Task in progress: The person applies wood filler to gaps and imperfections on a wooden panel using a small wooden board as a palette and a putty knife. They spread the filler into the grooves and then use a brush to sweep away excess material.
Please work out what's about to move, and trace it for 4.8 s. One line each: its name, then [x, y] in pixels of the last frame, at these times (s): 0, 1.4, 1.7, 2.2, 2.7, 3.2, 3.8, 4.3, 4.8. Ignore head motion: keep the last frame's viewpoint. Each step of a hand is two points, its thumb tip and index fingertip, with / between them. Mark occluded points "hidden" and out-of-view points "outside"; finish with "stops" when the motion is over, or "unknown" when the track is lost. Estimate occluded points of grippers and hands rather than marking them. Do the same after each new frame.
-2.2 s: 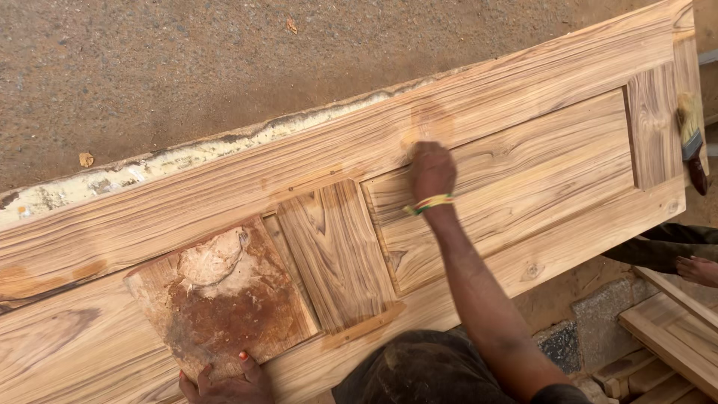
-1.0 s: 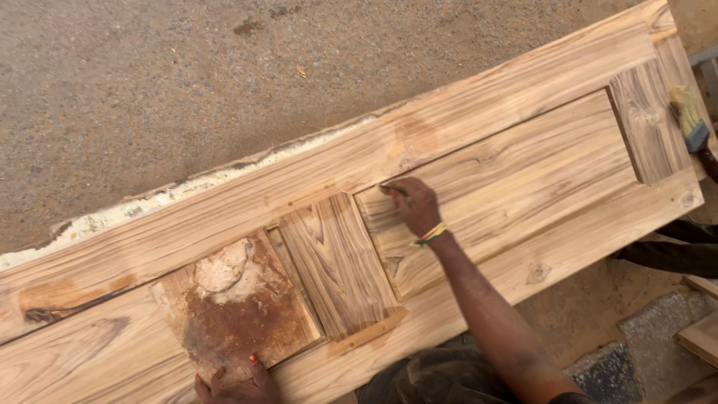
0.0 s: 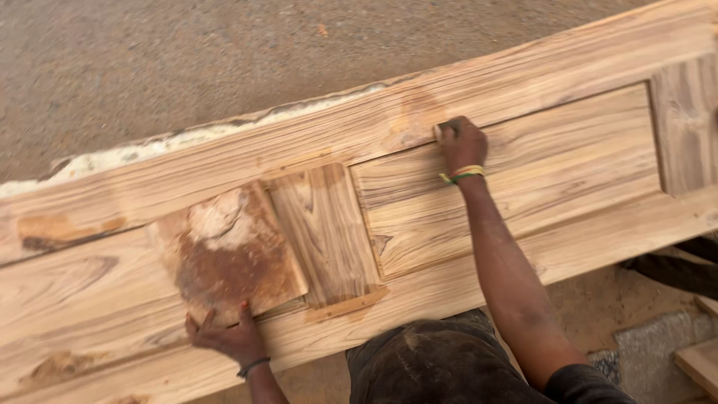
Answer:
square wooden palette board with filler: [228, 254] [230, 262] [237, 259] [231, 266] [235, 262] [229, 250] [233, 249] [239, 243] [244, 244]
small metal putty knife: [443, 130] [459, 171] [490, 166] [489, 141] [437, 187] [453, 166] [479, 175] [403, 196] [316, 205]
left hand: [249, 301]/[209, 314] [247, 307]/[215, 322] [251, 304]/[202, 321] [247, 315]/[200, 332] [250, 309]/[217, 324] [250, 296]/[208, 315] [248, 295]/[214, 308] [251, 289]/[226, 297] [251, 287]/[227, 294]
right hand: [448, 127]/[450, 126] [456, 186]/[453, 167] [493, 166]/[489, 165] [495, 142]/[492, 141] [439, 188]/[437, 186] [462, 165]/[462, 169] [485, 177]/[482, 169] [408, 199]/[405, 190] [327, 211]/[311, 202]

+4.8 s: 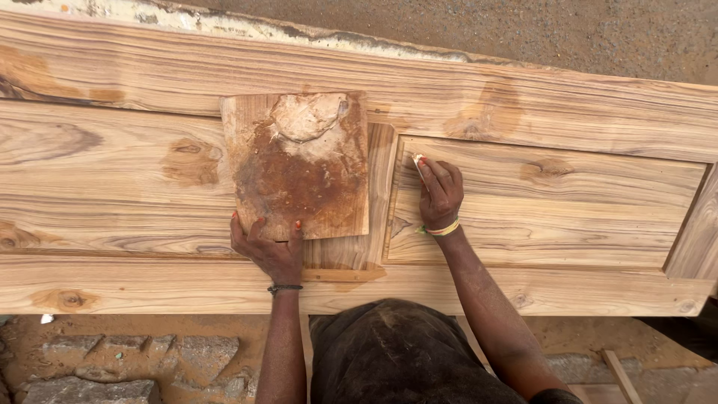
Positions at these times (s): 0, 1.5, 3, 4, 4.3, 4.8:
square wooden palette board with filler: [297, 166] [286, 148] [285, 144] [278, 144] [281, 137] [273, 133]
small metal putty knife: [418, 162] [386, 163] [388, 221] [374, 230] [383, 242] [391, 235]
left hand: [297, 220]/[260, 218] [283, 205]/[251, 200] [284, 203]/[247, 197] [277, 194]/[242, 188] [279, 191]/[246, 185] [274, 188]/[240, 185]
right hand: [424, 172]/[419, 158] [396, 169]/[388, 158] [396, 235]/[385, 224] [384, 236]/[376, 222] [392, 245]/[383, 235] [400, 238]/[389, 228]

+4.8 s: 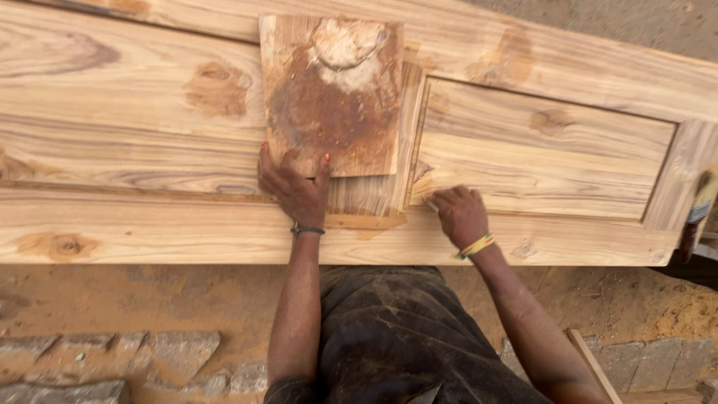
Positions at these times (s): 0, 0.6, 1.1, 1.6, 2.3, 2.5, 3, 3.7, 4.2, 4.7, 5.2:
square wooden palette board with filler: [331, 97] [335, 100] [332, 101] [329, 97] [329, 101] [333, 99] [326, 97] [331, 97] [328, 92] [324, 82] [321, 74]
small metal putty knife: [432, 203] [426, 182] [432, 130] [420, 187] [427, 196] [431, 153] [419, 204] [391, 113] [335, 66] [332, 62] [327, 36]
left hand: [326, 154]/[291, 151] [325, 157]/[293, 150] [325, 158]/[291, 153] [323, 154]/[289, 150] [324, 157]/[289, 151] [325, 155]/[289, 147] [322, 153]/[285, 145] [321, 151]/[282, 137] [320, 148]/[282, 136] [321, 143]/[279, 129] [320, 139]/[280, 128]
right hand: [440, 205]/[430, 197] [434, 188]/[422, 176] [439, 136]/[431, 125] [430, 191]/[422, 187] [435, 199]/[427, 193] [435, 154]/[429, 154] [427, 207]/[422, 202] [397, 118]/[394, 108] [352, 80]/[344, 64] [348, 70]/[337, 56] [336, 39]/[334, 34]

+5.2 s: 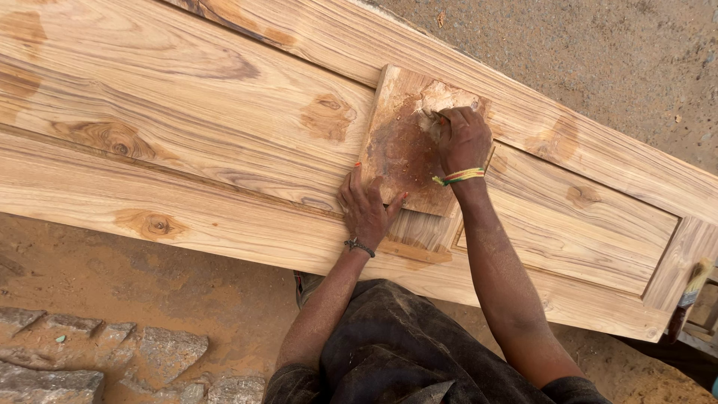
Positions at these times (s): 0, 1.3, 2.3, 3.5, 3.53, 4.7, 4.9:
square wooden palette board with filler: [422, 141] [435, 143] [442, 176] [442, 197] [442, 200] [425, 200] [439, 206]
small metal putty knife: [436, 116] [460, 174] [590, 299] [620, 261] [620, 257] [586, 214] [580, 217]
left hand: [405, 192]/[377, 176] [413, 189]/[387, 169] [434, 231]/[396, 213] [444, 248]/[414, 256] [446, 251]/[415, 258] [448, 249]/[412, 262] [468, 252]/[422, 266]
right hand: [444, 119]/[442, 115] [465, 176]/[460, 171] [596, 304]/[590, 295] [620, 266]/[623, 261] [619, 263]/[622, 258] [590, 215]/[588, 214] [582, 219]/[581, 216]

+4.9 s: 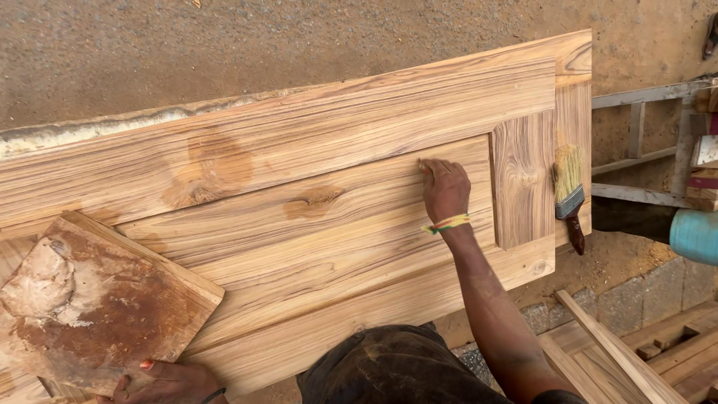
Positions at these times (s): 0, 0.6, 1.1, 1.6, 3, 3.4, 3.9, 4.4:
square wooden palette board with filler: [103, 307] [116, 280] [115, 285] [116, 285] [144, 281] [147, 282] [137, 271] [149, 268]
small metal putty knife: [424, 164] [491, 162] [464, 199] [460, 160] [510, 148] [453, 204] [464, 195] [510, 168]
left hand: [142, 361]/[114, 388] [156, 346]/[139, 357] [152, 347]/[134, 359] [153, 346]/[123, 368] [180, 350]/[148, 369] [178, 350]/[164, 360] [172, 338]/[144, 360] [177, 335]/[167, 344]
right hand: [427, 167]/[426, 160] [495, 167]/[493, 158] [472, 203]/[466, 192] [465, 164]/[461, 162] [515, 150]/[512, 150] [459, 205]/[458, 200] [472, 206]/[461, 186] [514, 169]/[510, 166]

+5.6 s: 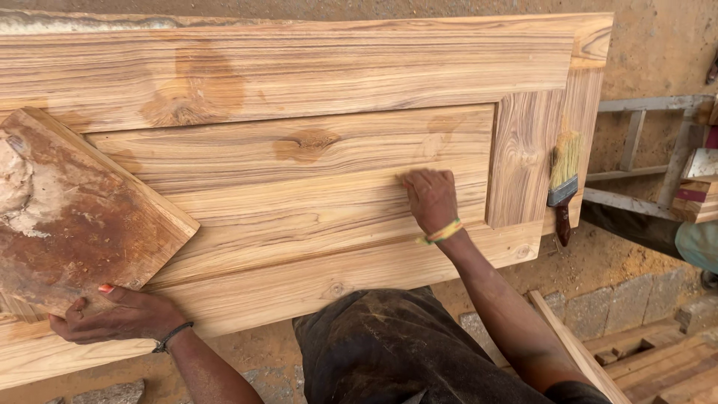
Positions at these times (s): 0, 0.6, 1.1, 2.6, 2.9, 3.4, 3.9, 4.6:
square wooden palette board with filler: [74, 213] [87, 228] [87, 232] [110, 206] [121, 198] [110, 246] [102, 230] [102, 230]
small metal putty knife: [402, 178] [429, 179] [464, 147] [452, 176] [447, 184] [469, 211] [479, 197] [483, 201]
left hand: [98, 291]/[88, 299] [111, 299]/[93, 304] [120, 296]/[91, 303] [114, 284]/[69, 306] [118, 271]/[85, 282] [149, 299]/[111, 314] [455, 169]/[454, 160] [457, 151]/[454, 147]
right hand: [406, 182]/[407, 178] [438, 177]/[430, 182] [469, 153]/[468, 146] [450, 186]/[447, 174] [447, 198]/[441, 183] [475, 214]/[474, 207] [488, 202]/[480, 198] [493, 205]/[484, 201]

